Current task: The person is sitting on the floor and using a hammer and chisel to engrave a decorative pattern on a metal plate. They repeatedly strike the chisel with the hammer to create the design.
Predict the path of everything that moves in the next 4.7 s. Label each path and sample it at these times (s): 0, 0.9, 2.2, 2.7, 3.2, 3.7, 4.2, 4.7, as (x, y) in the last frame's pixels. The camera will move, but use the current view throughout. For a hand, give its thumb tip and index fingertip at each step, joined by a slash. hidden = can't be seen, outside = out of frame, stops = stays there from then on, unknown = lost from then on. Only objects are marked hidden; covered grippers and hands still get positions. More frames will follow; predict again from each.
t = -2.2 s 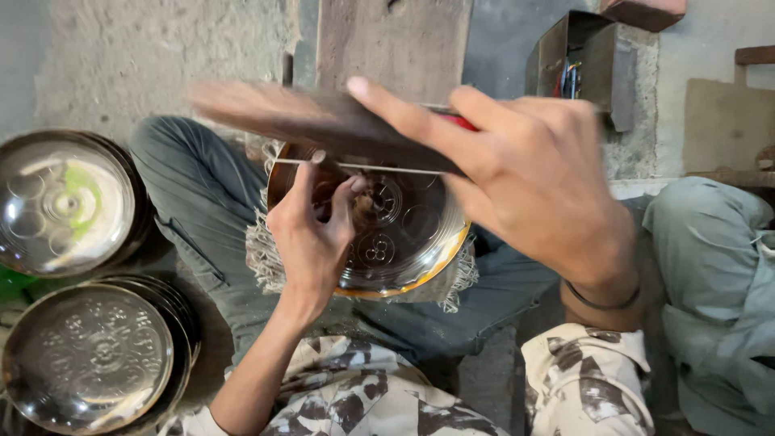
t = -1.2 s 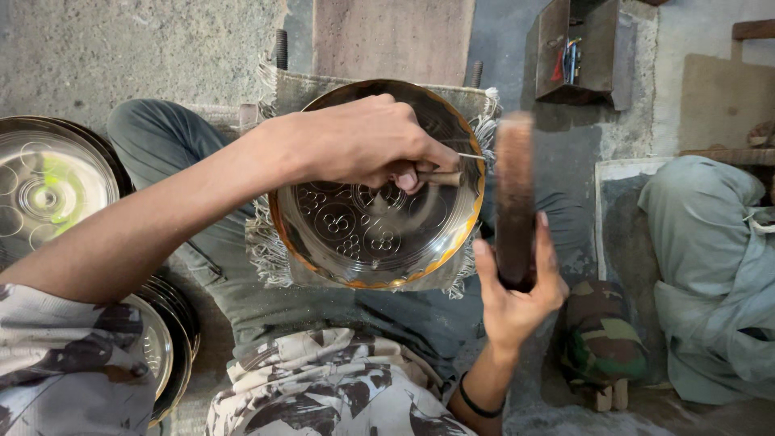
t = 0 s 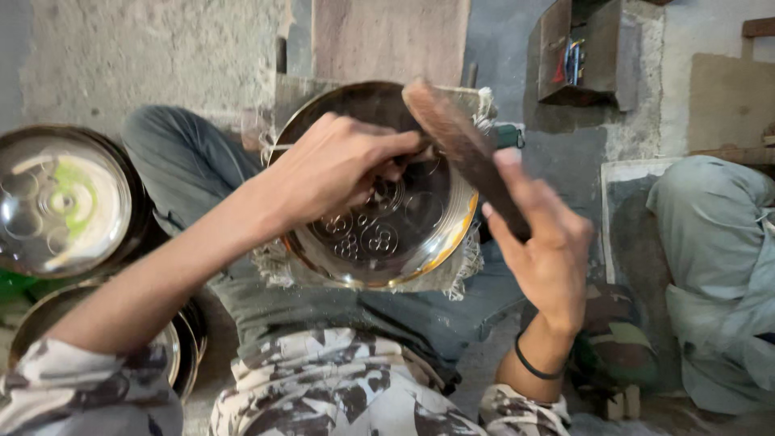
wooden mallet stick: (472, 157) (538, 93) outside (345, 24) (343, 93) (296, 45) (360, 84) (342, 85)
small metal chisel: (414, 155) (407, 156) (296, 122) (321, 139) (328, 154) (337, 133) (342, 153) (348, 149)
left hand: (372, 179)/(420, 148) (363, 175)/(404, 144) (327, 142)/(314, 108) (346, 149)/(331, 125) (347, 145)/(341, 135) (353, 147)/(350, 125) (354, 156)/(362, 128) (359, 158)/(360, 132)
right hand: (488, 204)/(523, 155) (500, 183)/(566, 112) (439, 75)/outside (419, 89)/outside (442, 72)/(349, 30) (424, 70)/(359, 0) (443, 84)/(362, 18) (464, 88)/(386, 45)

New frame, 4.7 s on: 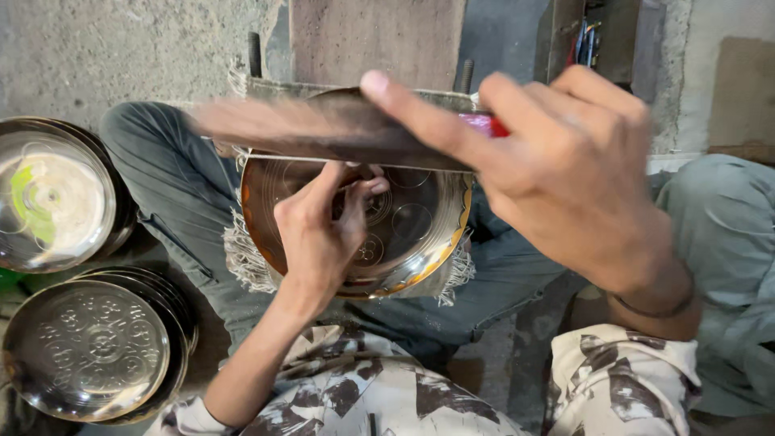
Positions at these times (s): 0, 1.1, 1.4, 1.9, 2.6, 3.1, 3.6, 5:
wooden mallet stick: (345, 131) (576, 221) (539, 265) (544, 273) (482, 251) (552, 268) (489, 241) (520, 228)
small metal chisel: (351, 173) (433, 184) (439, 213) (431, 220) (430, 217) (431, 207) (432, 209) (397, 167)
left hand: (362, 181)/(364, 158) (379, 196)/(426, 180) (404, 213)/(438, 211) (393, 222)/(432, 224) (404, 215)/(426, 212) (388, 200)/(454, 201) (376, 198)/(455, 209) (358, 197)/(396, 169)
right hand: (473, 133)/(392, 97) (486, 264)/(575, 241) (454, 300)/(545, 280) (464, 298)/(553, 296) (440, 285)/(522, 269) (470, 274)/(532, 257) (473, 281)/(542, 258) (467, 260)/(505, 232)

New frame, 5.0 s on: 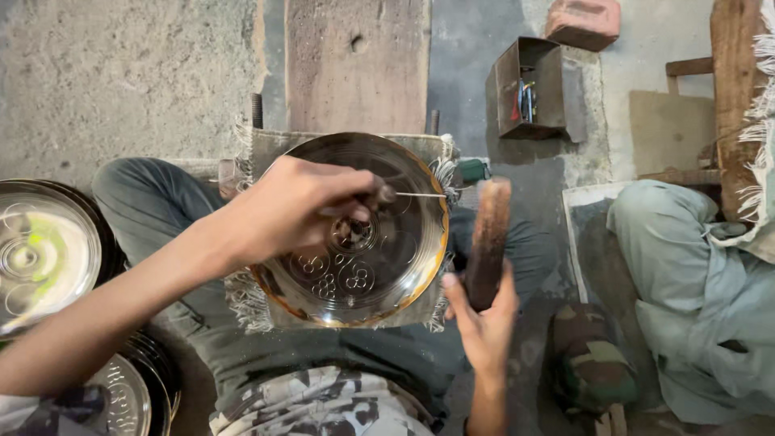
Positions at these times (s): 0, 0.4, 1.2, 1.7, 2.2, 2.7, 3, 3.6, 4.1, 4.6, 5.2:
wooden mallet stick: (488, 245) (519, 204) (542, 231) (457, 252) (555, 296) (533, 307) (452, 288) (468, 306) (449, 305) (517, 270) (515, 173)
small metal chisel: (378, 197) (382, 206) (394, 215) (399, 230) (410, 252) (405, 269) (401, 260) (399, 273) (399, 266) (334, 213) (348, 220)
left hand: (346, 226)/(377, 199) (360, 223)/(381, 202) (366, 244)/(388, 218) (364, 248)/(403, 224) (374, 257)/(426, 244) (364, 261)/(430, 264) (371, 257)/(413, 249) (369, 266)/(428, 269) (363, 247)/(421, 258) (336, 235)/(343, 213) (338, 246)/(347, 212)
right hand: (446, 279)/(475, 250) (447, 243)/(488, 220) (483, 271)/(534, 232) (478, 278)/(510, 229) (484, 301)/(539, 274) (459, 303)/(506, 292) (456, 311)/(498, 284) (434, 318)/(490, 300) (447, 313)/(483, 288) (475, 257)/(491, 251) (458, 168)/(480, 122)

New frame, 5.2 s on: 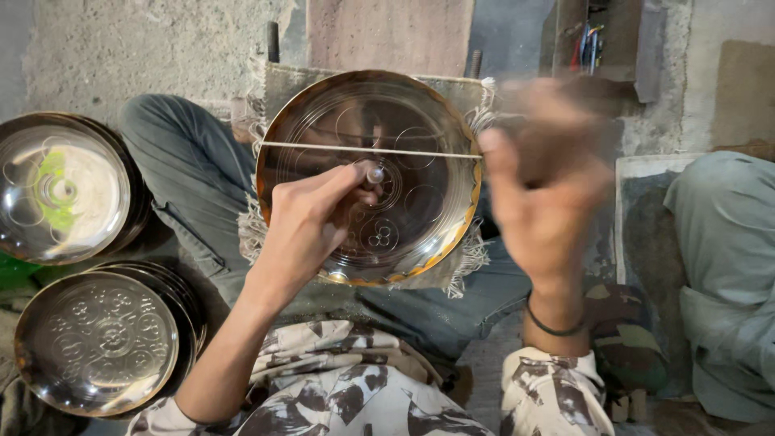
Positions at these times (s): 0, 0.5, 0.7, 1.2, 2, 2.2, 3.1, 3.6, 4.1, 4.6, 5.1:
wooden mallet stick: (557, 139) (552, 177) (558, 210) (538, 182) (561, 143) (577, 120) (428, 126) (455, 69) (425, 117) (430, 98) (458, 133)
small metal chisel: (372, 179) (339, 160) (399, 174) (419, 161) (415, 167) (404, 167) (349, 168) (355, 156) (359, 160) (368, 156) (374, 154)
left hand: (359, 204)/(370, 170) (354, 176)/(363, 155) (365, 197)/(400, 166) (366, 188)/(411, 158) (365, 195)/(406, 160) (358, 199)/(394, 163) (351, 179)/(349, 158) (351, 169)/(354, 148) (358, 171)/(357, 152) (356, 181)/(365, 159) (365, 178)/(377, 150)
right hand: (492, 130)/(524, 77) (516, 189)/(564, 155) (514, 211)/(556, 195) (538, 202)/(562, 177) (525, 188)/(536, 135) (525, 167)/(555, 109) (522, 102)/(460, 72) (545, 82)/(512, 22) (517, 93)/(448, 57) (530, 117)/(479, 59) (552, 129)/(497, 82)

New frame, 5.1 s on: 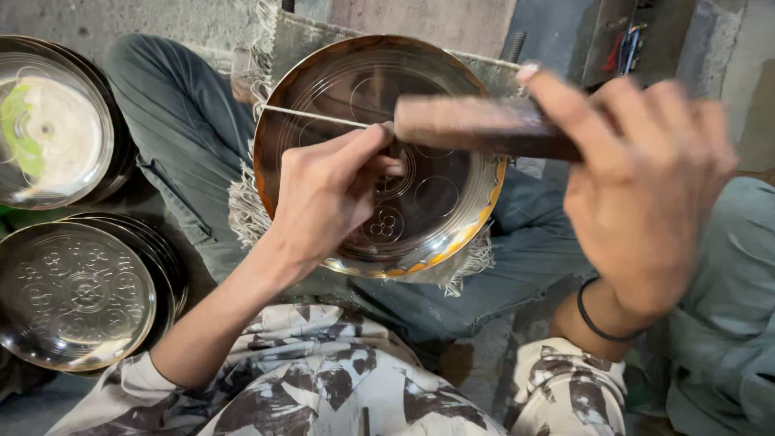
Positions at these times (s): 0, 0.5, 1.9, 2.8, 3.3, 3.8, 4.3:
wooden mallet stick: (487, 126) (592, 134) (528, 237) (611, 236) (534, 186) (607, 79) (514, 17)
small metal chisel: (389, 138) (428, 154) (449, 185) (455, 182) (451, 160) (429, 123) (391, 110)
left hand: (375, 163)/(394, 134) (371, 190)/(413, 146) (395, 185)/(449, 178) (425, 178)/(459, 171) (390, 171)/(457, 152) (373, 162)/(420, 122) (377, 142)/(386, 106)
right hand: (593, 134)/(542, 72) (566, 155)/(630, 103) (517, 237)/(550, 216) (541, 222)/(603, 213) (534, 207)/(566, 180) (559, 136)/(586, 64) (552, 107)/(502, 17)

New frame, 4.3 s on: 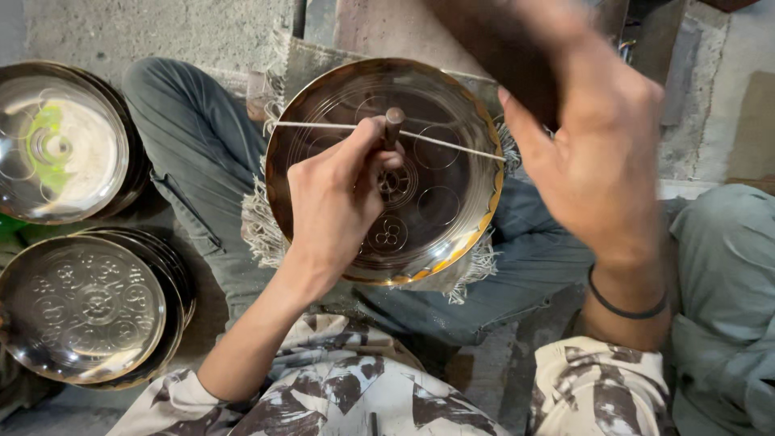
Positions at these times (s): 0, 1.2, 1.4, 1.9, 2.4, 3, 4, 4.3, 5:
wooden mallet stick: (503, 46) (365, 99) (374, 99) (624, 222) (586, 83) (436, 87) (506, 218) (521, 222) (538, 255)
small metal chisel: (392, 127) (362, 141) (363, 145) (369, 134) (379, 132) (397, 133) (449, 171) (452, 180) (448, 206)
left hand: (380, 157)/(388, 124) (368, 157)/(363, 132) (373, 160)/(367, 138) (382, 157)/(376, 129) (382, 153)/(382, 123) (381, 160)/(394, 134) (393, 189)/(446, 161) (399, 189)/(456, 173) (419, 200)/(463, 201)
right hand: (540, 123)/(491, 47) (468, 83)/(374, 26) (484, 96)/(397, 35) (566, 211)/(619, 216) (560, 128)/(623, 112) (520, 147)/(489, 74) (512, 240)/(591, 207) (509, 254)/(572, 225) (495, 274)/(559, 260)

